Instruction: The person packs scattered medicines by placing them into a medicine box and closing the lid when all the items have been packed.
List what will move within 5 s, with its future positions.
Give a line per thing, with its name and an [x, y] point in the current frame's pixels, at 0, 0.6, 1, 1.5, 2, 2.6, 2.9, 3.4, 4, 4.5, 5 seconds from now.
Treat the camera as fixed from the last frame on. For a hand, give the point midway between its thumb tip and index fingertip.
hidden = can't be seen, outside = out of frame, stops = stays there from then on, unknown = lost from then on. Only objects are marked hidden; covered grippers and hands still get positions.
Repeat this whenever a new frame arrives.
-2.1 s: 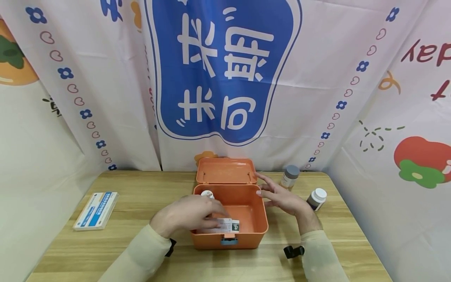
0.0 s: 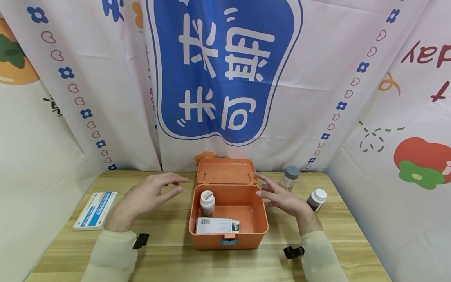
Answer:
blue and white medicine carton: [96, 211] [96, 211] [96, 211] [96, 211] [96, 211] [96, 211] [96, 211] [99, 210] [100, 211] [105, 208] [114, 200]
left hand: [179, 185] [163, 175] [149, 171] [134, 171] [120, 175] [104, 185] [99, 191] [100, 200] [100, 204] [104, 200] [112, 194]

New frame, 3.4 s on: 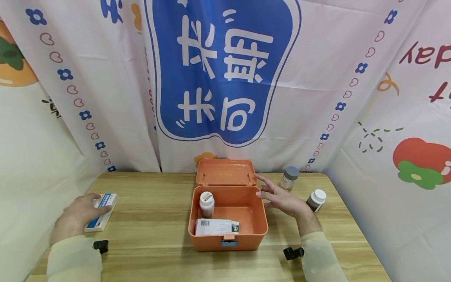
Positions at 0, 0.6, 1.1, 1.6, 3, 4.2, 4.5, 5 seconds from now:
blue and white medicine carton: [97, 212] [98, 213] [103, 209] [112, 202] [145, 187] [172, 182] [181, 182] [195, 184]
left hand: [99, 201] [99, 206] [103, 201] [112, 195] [146, 183] [170, 179] [178, 180] [193, 184]

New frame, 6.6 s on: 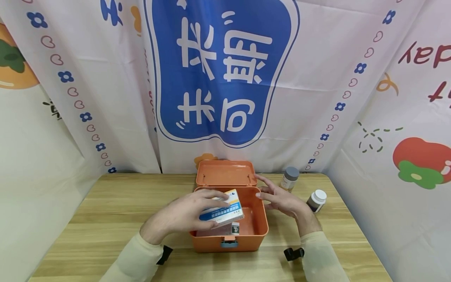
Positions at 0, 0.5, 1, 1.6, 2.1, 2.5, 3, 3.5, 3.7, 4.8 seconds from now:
blue and white medicine carton: [221, 210] [221, 215] [221, 217] [221, 219] [220, 222] [218, 224] stops
left hand: [218, 215] [217, 220] [217, 223] [216, 226] [215, 229] stops

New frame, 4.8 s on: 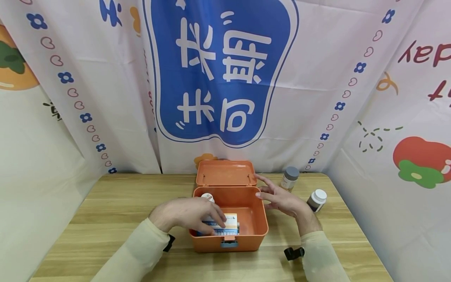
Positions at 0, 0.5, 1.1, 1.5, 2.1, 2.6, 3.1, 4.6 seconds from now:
left hand: [214, 231] [215, 213] [209, 195] [203, 187] [193, 183] [193, 183] [194, 185] [195, 187]
right hand: [249, 184] [249, 183] [249, 184] [249, 184] [250, 184] [250, 184] [249, 184] [277, 163]

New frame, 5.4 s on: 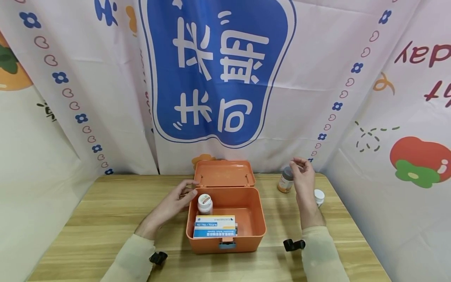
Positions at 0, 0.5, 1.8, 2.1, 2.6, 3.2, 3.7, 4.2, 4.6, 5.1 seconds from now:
gray-capped pill bottle: [286, 179] [286, 179] [287, 179] [286, 179] [283, 175] [278, 170] [272, 168] [267, 168] [261, 171] [252, 176]
right hand: [286, 160] [288, 162] [280, 171] [280, 170] [279, 166] [274, 160] [268, 158] [262, 158] [256, 160] [246, 166]

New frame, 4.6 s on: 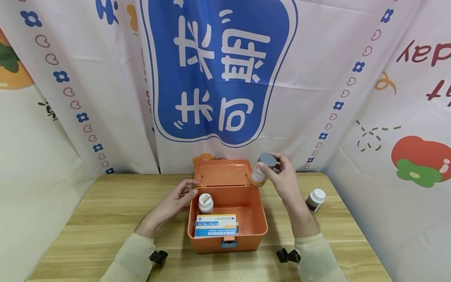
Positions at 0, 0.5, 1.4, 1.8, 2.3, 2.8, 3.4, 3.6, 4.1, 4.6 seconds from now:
gray-capped pill bottle: [262, 170] [254, 175] [241, 186] [235, 191] [229, 197] [227, 201] stops
right hand: [257, 159] [247, 165] [233, 175] [226, 183] [220, 191] [218, 198] stops

